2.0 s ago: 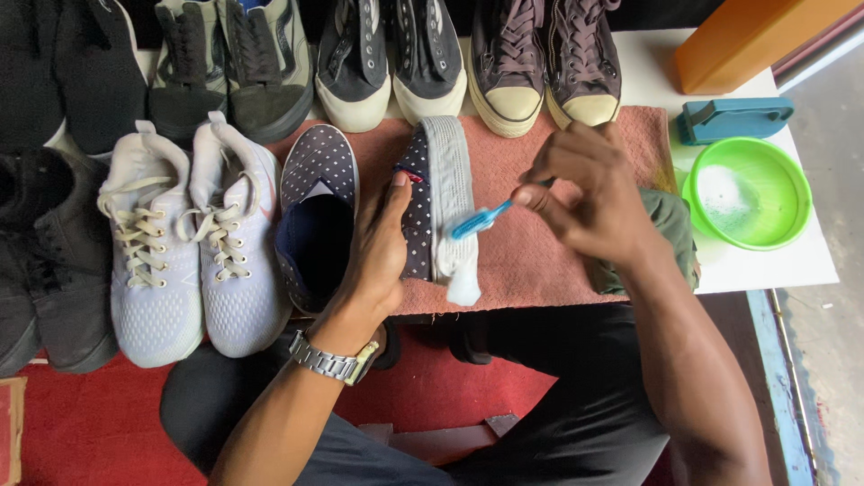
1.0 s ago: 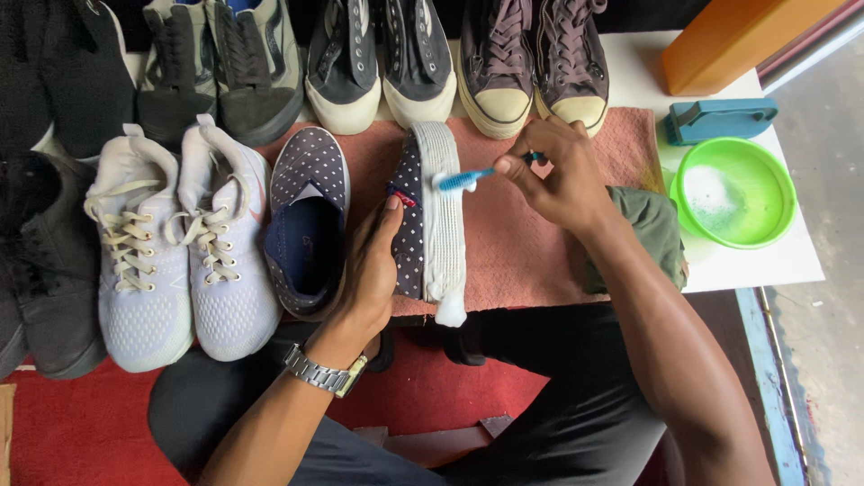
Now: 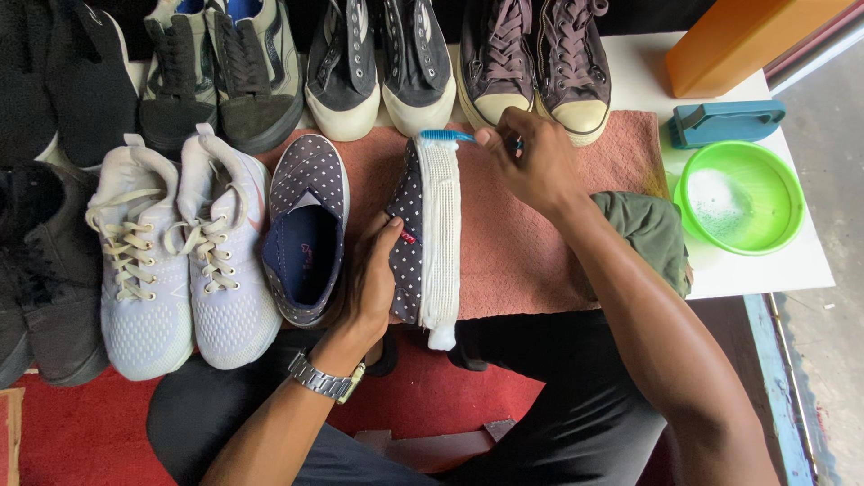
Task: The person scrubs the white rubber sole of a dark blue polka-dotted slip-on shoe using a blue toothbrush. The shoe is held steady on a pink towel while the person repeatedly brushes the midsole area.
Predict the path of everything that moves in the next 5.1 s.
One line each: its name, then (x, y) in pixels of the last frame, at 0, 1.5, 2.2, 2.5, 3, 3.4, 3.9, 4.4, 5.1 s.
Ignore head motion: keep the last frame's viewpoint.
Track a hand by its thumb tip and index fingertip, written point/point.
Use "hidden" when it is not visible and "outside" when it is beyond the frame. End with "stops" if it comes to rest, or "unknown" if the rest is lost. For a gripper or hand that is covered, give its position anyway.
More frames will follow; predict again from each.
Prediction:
dark blue polka-dot slip-on shoe: (424, 232) (433, 232) (427, 232) (429, 232) (410, 207) (421, 213) (419, 212) (417, 210) (412, 207)
blue toothbrush: (473, 139) (475, 127) (478, 217) (514, 104) (474, 192) (487, 213) (472, 242) (483, 175) (491, 241)
left hand: (406, 217)/(418, 231) (403, 229)/(426, 225) (404, 213)/(404, 242) (403, 221)/(410, 235) (383, 201)/(394, 193) (391, 203)/(396, 221) (392, 202)/(394, 230) (387, 193)/(401, 198) (381, 195)/(388, 191)
right hand: (484, 135)/(500, 150) (480, 115)/(505, 136) (478, 204)/(502, 211) (526, 107)/(517, 136) (477, 187)/(491, 203) (492, 207)/(509, 211) (480, 236)/(498, 239) (492, 170)/(489, 191) (497, 234)/(514, 231)

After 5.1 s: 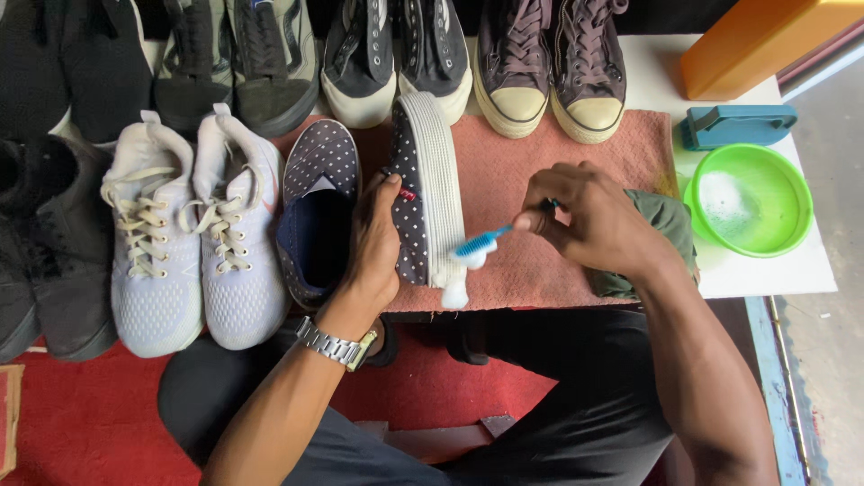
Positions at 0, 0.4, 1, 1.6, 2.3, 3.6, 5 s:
blue toothbrush: (506, 229) (492, 243) (480, 267) (519, 217) (510, 228) (510, 227) (515, 217)
left hand: (398, 179)/(403, 176) (406, 184)/(416, 195) (392, 198)/(409, 205) (417, 185)/(425, 215) (398, 162)/(415, 162) (396, 154)/(408, 145) (401, 159)/(410, 145)
right hand: (513, 222)/(529, 221) (489, 242)/(509, 229) (478, 253)/(505, 244) (534, 207)/(546, 216) (523, 213)/(557, 213) (516, 220)/(542, 219) (529, 204)/(548, 203)

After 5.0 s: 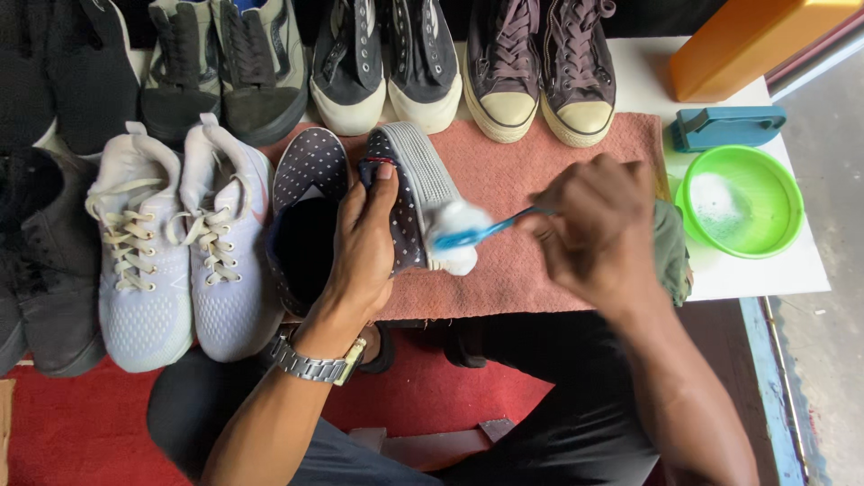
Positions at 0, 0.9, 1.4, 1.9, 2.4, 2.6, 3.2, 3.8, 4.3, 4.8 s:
blue toothbrush: (501, 225) (504, 219) (506, 221) (504, 223) (488, 242) (489, 242) (478, 247) (488, 240) (478, 247) (478, 247)
left hand: (386, 170)/(396, 155) (396, 172)/(412, 168) (395, 167)/(414, 180) (393, 170)/(410, 185) (397, 172)/(416, 182) (402, 168)/(414, 179) (402, 165)/(416, 186) stops
right hand: (513, 212)/(533, 210) (512, 216)/(530, 217) (512, 218)/(530, 214) (515, 212)/(532, 213) (518, 219)/(527, 231) (504, 226)/(519, 228) (495, 229)/(512, 231) (501, 226)/(520, 225) (495, 232)/(510, 237) (491, 232)/(508, 229)

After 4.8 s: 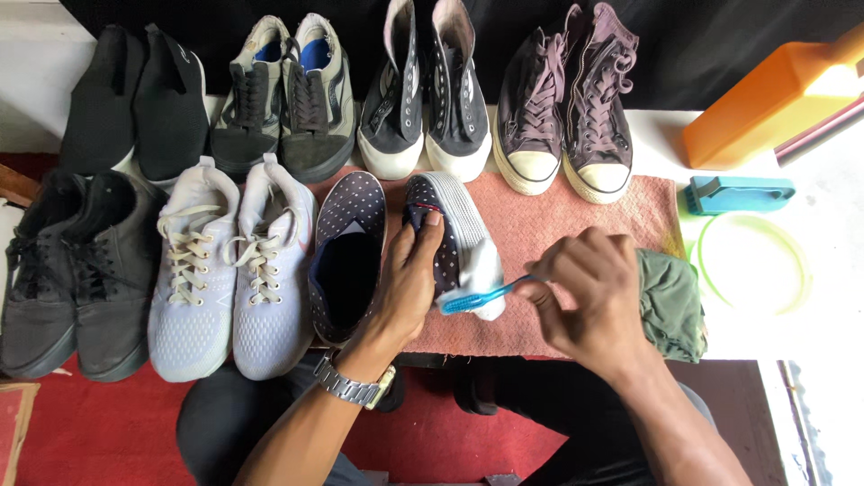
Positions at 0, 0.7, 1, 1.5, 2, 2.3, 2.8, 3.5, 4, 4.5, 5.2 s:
blue toothbrush: (505, 289) (537, 260) (531, 266) (537, 254) (535, 257) (538, 254) (538, 257) (520, 278) (520, 276) (526, 268) (529, 257)
right hand: (517, 277)/(533, 275) (539, 262)/(552, 266) (538, 262)/(552, 264) (542, 257)/(554, 262) (544, 254)/(559, 255) (548, 253)/(558, 260) (546, 254)/(560, 258) (537, 262)/(547, 266) (536, 262)/(547, 266) (540, 257)/(548, 267) (545, 246)/(552, 260)

